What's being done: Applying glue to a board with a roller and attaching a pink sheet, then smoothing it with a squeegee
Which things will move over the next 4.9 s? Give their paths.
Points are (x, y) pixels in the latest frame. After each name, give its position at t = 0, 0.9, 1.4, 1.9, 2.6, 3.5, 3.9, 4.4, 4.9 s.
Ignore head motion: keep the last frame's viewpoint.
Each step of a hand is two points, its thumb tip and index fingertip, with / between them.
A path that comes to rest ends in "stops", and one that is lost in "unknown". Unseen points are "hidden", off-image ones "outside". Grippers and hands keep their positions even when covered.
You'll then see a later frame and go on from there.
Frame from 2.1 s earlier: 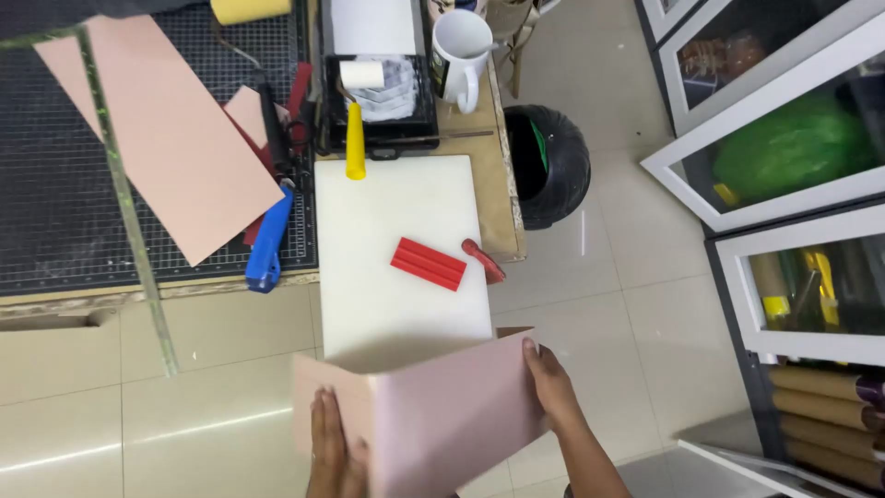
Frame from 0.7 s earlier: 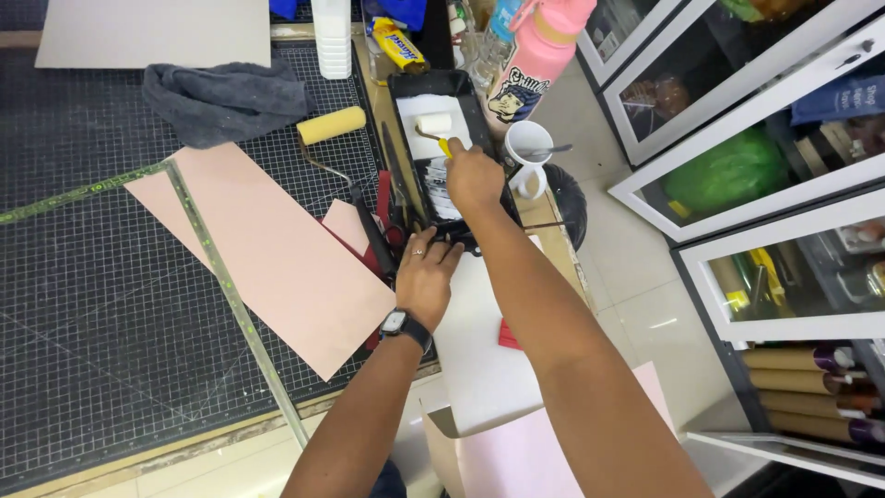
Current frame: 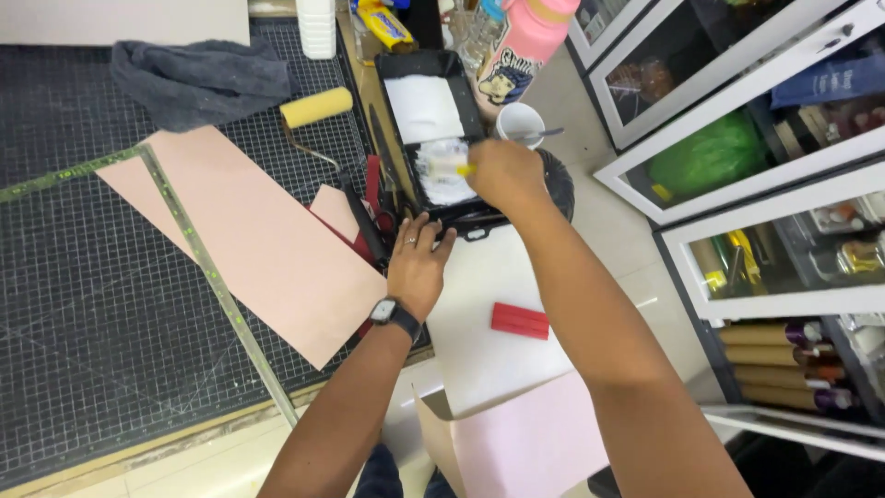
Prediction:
small glue roller with yellow handle: (458, 166) (466, 150) (758, 341) (758, 470) (655, 465) outside outside (499, 493) outside
glossy pink paper sheet: (526, 436) (526, 436) (558, 438) (380, 488) (374, 470) (421, 494) (408, 492) (404, 463) (416, 463)
grey cardboard box frame: (436, 404) (436, 404) (436, 404) (436, 404) (524, 411) (555, 438) (552, 437) (547, 415) (545, 419)
left hand: (442, 245)/(453, 231) (441, 251)/(451, 227) (591, 470)/(595, 418) outside (484, 477)/(445, 460) (502, 490)/(462, 465) (499, 487)/(471, 472) (492, 470)/(457, 442) (488, 470)/(462, 446)
right hand: (472, 175)/(473, 169) (479, 162)/(479, 152) (762, 386)/(779, 355) outside/(777, 478) (668, 497)/(664, 473) outside outside outside outside

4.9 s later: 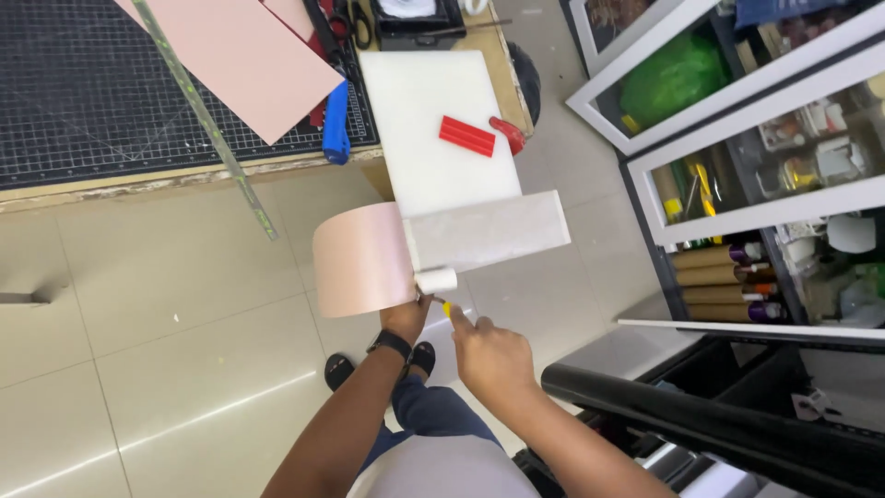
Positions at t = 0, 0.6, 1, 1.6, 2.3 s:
small glue roller with yellow handle: (441, 297) (480, 275) (540, 247) (486, 250) (537, 239)
right hand: (456, 322)/(453, 298) (521, 287)/(500, 276) (576, 247)/(566, 248) (535, 248)/(516, 248) (577, 241)/(561, 238)

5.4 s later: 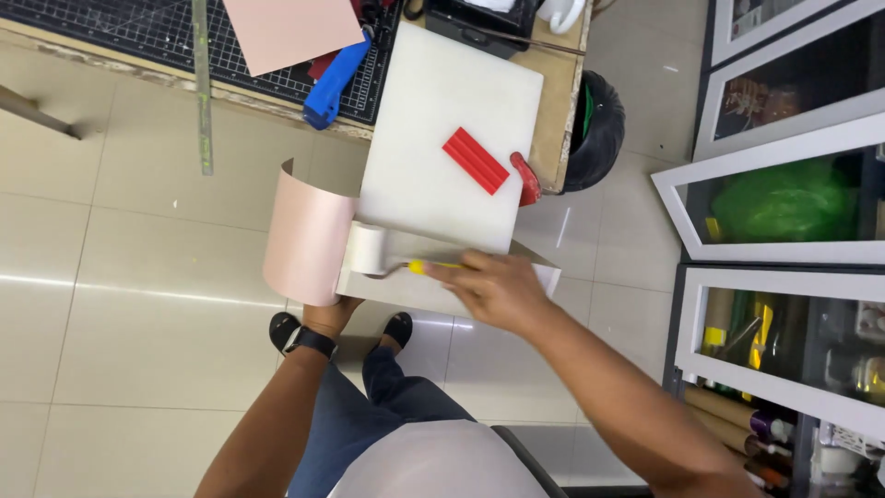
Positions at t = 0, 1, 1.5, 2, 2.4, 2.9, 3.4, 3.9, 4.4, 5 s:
small glue roller with yellow handle: (397, 264) (530, 280) (571, 290) (609, 303) (394, 272) (521, 321) (552, 321) (593, 348) (551, 316) (357, 292)
left hand: (363, 280)/(333, 247) (364, 279)/(335, 244) (366, 285)/(342, 247) (368, 287)/(346, 248) (371, 290)/(347, 250) (373, 294)/(344, 251) (370, 298)/(344, 254) (377, 301)/(357, 259) (371, 300)/(351, 262) (355, 311)/(345, 295)
right hand: (457, 280)/(433, 274) (571, 295)/(548, 286) (605, 302)/(584, 291) (644, 325)/(627, 310) (452, 296)/(430, 283) (563, 339)/(544, 331) (594, 344)/(571, 332) (623, 384)/(609, 367) (543, 363)/(556, 338) (344, 342)/(359, 305)

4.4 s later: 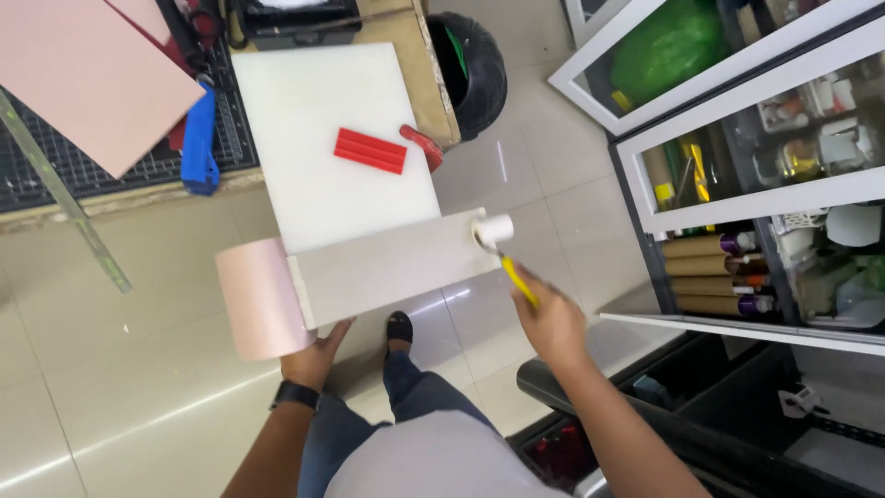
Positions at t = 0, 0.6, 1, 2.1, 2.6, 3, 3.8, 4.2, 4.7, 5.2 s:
small glue roller with yellow handle: (505, 259) (322, 327) (320, 341) (300, 48) stops
glossy pink paper sheet: (263, 297) (270, 301) (258, 300) (302, 290) (443, 257) (438, 258) (433, 264) (432, 263) (429, 264) (420, 268)
grey cardboard box frame: (394, 267) (405, 262) (401, 264) (412, 259) hidden hidden hidden hidden hidden hidden
left hand: (349, 325)/(313, 301) (339, 342)/(324, 332) (341, 345)/(329, 344) (391, 339)/(371, 279) (428, 347)/(423, 290) (297, 320)/(295, 306) (302, 318)/(298, 306) stops
right hand: (516, 302)/(517, 276) (335, 374)/(332, 336) (338, 390)/(339, 345) (294, 459)/(366, 264) (501, 263)/(516, 259) (505, 262)/(525, 257) (506, 253)/(518, 254) (504, 255)/(515, 255) (503, 253)/(515, 256) (406, 192)/(411, 173)

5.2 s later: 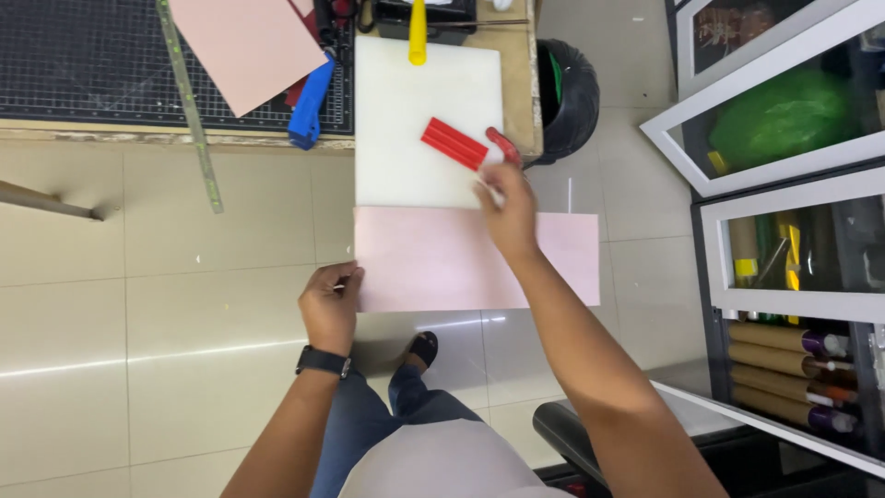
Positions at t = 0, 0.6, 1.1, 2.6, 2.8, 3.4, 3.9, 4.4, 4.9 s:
glossy pink paper sheet: (473, 259) (455, 258) (458, 257) (472, 255) (469, 249) (468, 248) (471, 250) (466, 244) (466, 244)
red ribbed squeegee: (454, 142) (440, 138) hidden (355, 224) (356, 263) (361, 195) (405, 233) (404, 251) (408, 275)
left hand: (356, 273)/(353, 267) (365, 246)/(358, 243) (295, 205)/(349, 228) (365, 213)/(353, 222) (369, 205)/(355, 220) (323, 181)/(347, 225) (360, 258)/(349, 229) (374, 265)/(370, 246) (367, 279)/(365, 250)
right hand: (478, 183)/(488, 166) (436, 158)/(439, 123) (356, 253)/(361, 249) (368, 236)/(365, 227) (368, 271)/(366, 263) (368, 211)/(371, 203) (402, 241)/(408, 228) (395, 259)/(411, 243) (400, 279)/(404, 260)

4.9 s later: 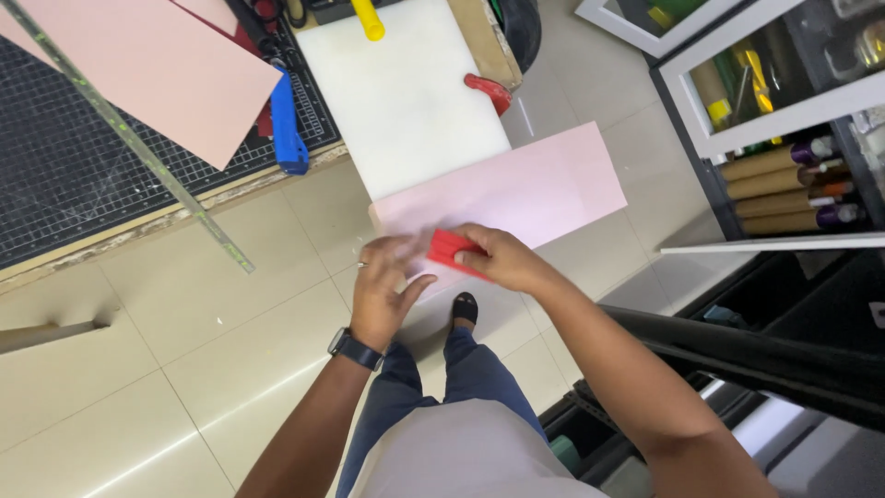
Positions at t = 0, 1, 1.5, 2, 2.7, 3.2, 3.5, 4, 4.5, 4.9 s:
red ribbed squeegee: (456, 252) (410, 284) (414, 292) (379, 194) (536, 204) (519, 207) (552, 199) (504, 196) (459, 220) (421, 240)
left hand: (426, 272)/(413, 247) (376, 253)/(381, 230) (375, 254)/(381, 230) (372, 245)/(379, 229) (394, 236)/(373, 230) (391, 233)/(374, 230) (400, 238)/(376, 230) (382, 232)/(372, 230) (375, 226)/(376, 228) (375, 226)/(375, 229)
right hand: (452, 258)/(444, 239) (418, 282)/(411, 271) (421, 287)/(416, 280) (393, 214)/(382, 193) (525, 222)/(537, 205) (504, 242)/(504, 233) (537, 221)/(545, 209) (495, 230)/(495, 210) (435, 261)/(425, 231) (450, 261)/(440, 229)

